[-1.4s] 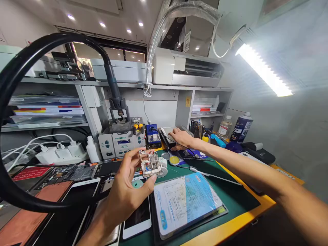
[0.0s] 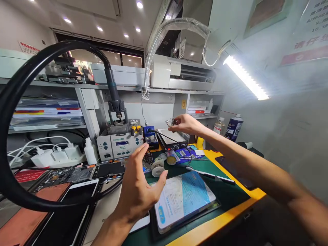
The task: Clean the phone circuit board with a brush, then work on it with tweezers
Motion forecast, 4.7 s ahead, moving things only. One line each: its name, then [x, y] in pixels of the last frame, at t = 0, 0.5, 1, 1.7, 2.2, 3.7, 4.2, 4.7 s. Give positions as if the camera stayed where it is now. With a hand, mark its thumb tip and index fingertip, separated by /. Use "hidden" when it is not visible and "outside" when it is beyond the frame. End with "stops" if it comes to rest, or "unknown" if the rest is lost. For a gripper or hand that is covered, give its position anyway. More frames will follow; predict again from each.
phone circuit board: [171, 123] [173, 137] [173, 137] [173, 137] [173, 137] [173, 137] [173, 137] hidden
stack of blue and white plastic packets: [183, 197] [183, 197] [183, 197] [183, 197] [176, 201] outside outside hidden
left hand: [162, 171]/[147, 146] [157, 169]/[148, 150] [154, 171]/[150, 154] [153, 176]/[151, 173] [164, 221]/[169, 176] unknown
right hand: [168, 133]/[173, 132] [164, 131]/[167, 129] unknown

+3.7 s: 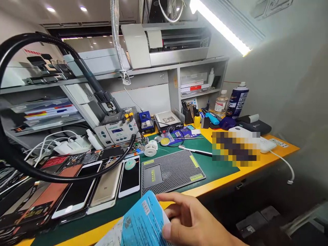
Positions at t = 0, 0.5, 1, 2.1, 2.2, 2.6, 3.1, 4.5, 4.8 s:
white toothbrush with black grip: [199, 152] [204, 153] outside outside outside outside outside outside outside
stack of blue and white plastic packets: [137, 227] outside outside outside outside outside outside outside outside
right hand: [162, 237]/[153, 200] [210, 155]/[208, 150] outside outside unknown

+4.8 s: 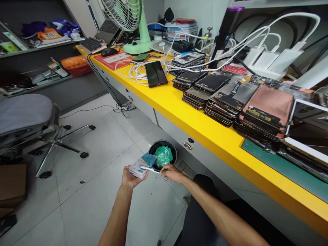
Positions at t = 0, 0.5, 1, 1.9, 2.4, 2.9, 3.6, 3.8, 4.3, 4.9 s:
white toothbrush with black grip: [155, 172] [168, 158] [155, 173] [153, 173] [165, 158] [149, 171] [149, 172] [164, 159] [156, 167] [169, 158]
stack of blue and white plastic packets: [143, 165] [143, 166] [141, 166] [142, 168] [145, 169] [146, 168] [145, 170] [145, 172] [144, 170] [146, 168]
left hand: [132, 163]/[138, 163] [132, 163]/[139, 163] [132, 164]/[138, 164] [132, 166]/[138, 166] [135, 166]/[141, 167] [137, 166]/[143, 167] [136, 168]/[142, 169] [135, 169]/[141, 169] [135, 167]/[141, 167] [138, 166]/[143, 166]
right hand: [163, 167]/[164, 165] [165, 163]/[166, 161] [161, 174]/[161, 175] [162, 167]/[164, 166] [163, 164]/[164, 163] [154, 170]/[155, 171] [157, 167]/[159, 166] [161, 163]/[163, 161] [162, 165]/[163, 164] [168, 162]/[169, 161]

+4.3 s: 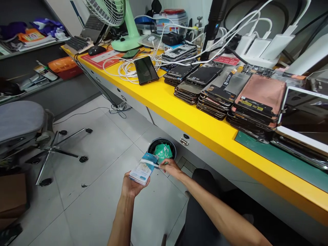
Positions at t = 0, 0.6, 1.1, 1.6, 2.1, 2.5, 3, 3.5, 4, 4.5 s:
white toothbrush with black grip: [155, 165] [168, 155] [158, 173] [170, 157] [156, 170] [169, 156] [155, 164] [163, 157] [171, 154] [199, 189]
stack of blue and white plastic packets: [144, 169] [145, 168] [146, 168] [147, 167] [145, 166] [147, 169] [146, 164] [149, 166] [149, 170] [129, 195]
left hand: [134, 168]/[140, 167] [137, 166]/[142, 166] [137, 168]/[143, 167] [137, 166]/[143, 165] [137, 167]/[142, 167] [137, 166]/[143, 165] [138, 162]/[144, 162] [140, 164]/[146, 164] [138, 167]/[144, 167] [100, 208]/[109, 200]
right hand: [161, 163]/[163, 162] [167, 159]/[168, 159] [166, 165]/[167, 164] [168, 160]/[170, 160] [165, 161]/[167, 159] [167, 160]/[168, 158] [164, 161]/[165, 159] [162, 161]/[164, 159] [170, 157]/[171, 155] [203, 192]/[200, 201]

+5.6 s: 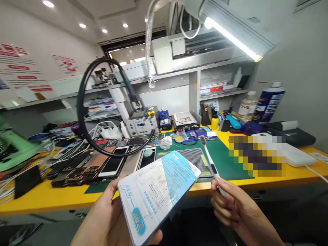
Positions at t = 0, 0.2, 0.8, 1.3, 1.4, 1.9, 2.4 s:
white toothbrush with black grip: [215, 171] [226, 156] [218, 147] [221, 150] [221, 150] [218, 152] [218, 153]
stack of blue and white plastic packets: [158, 191] [175, 172] [186, 160] [190, 157] [190, 156] [187, 162] [188, 161]
left hand: [133, 180]/[149, 175] [156, 157]/[170, 159] [166, 146]/[179, 151] [162, 142]/[174, 145] [168, 154]/[169, 143] [170, 178]/[158, 143] [171, 181]/[161, 143]
right hand: [218, 177]/[213, 190] [226, 159]/[221, 168] [216, 154]/[226, 169] [219, 156]/[230, 172] [220, 156]/[231, 174] [217, 159]/[228, 177] [217, 158]/[229, 176]

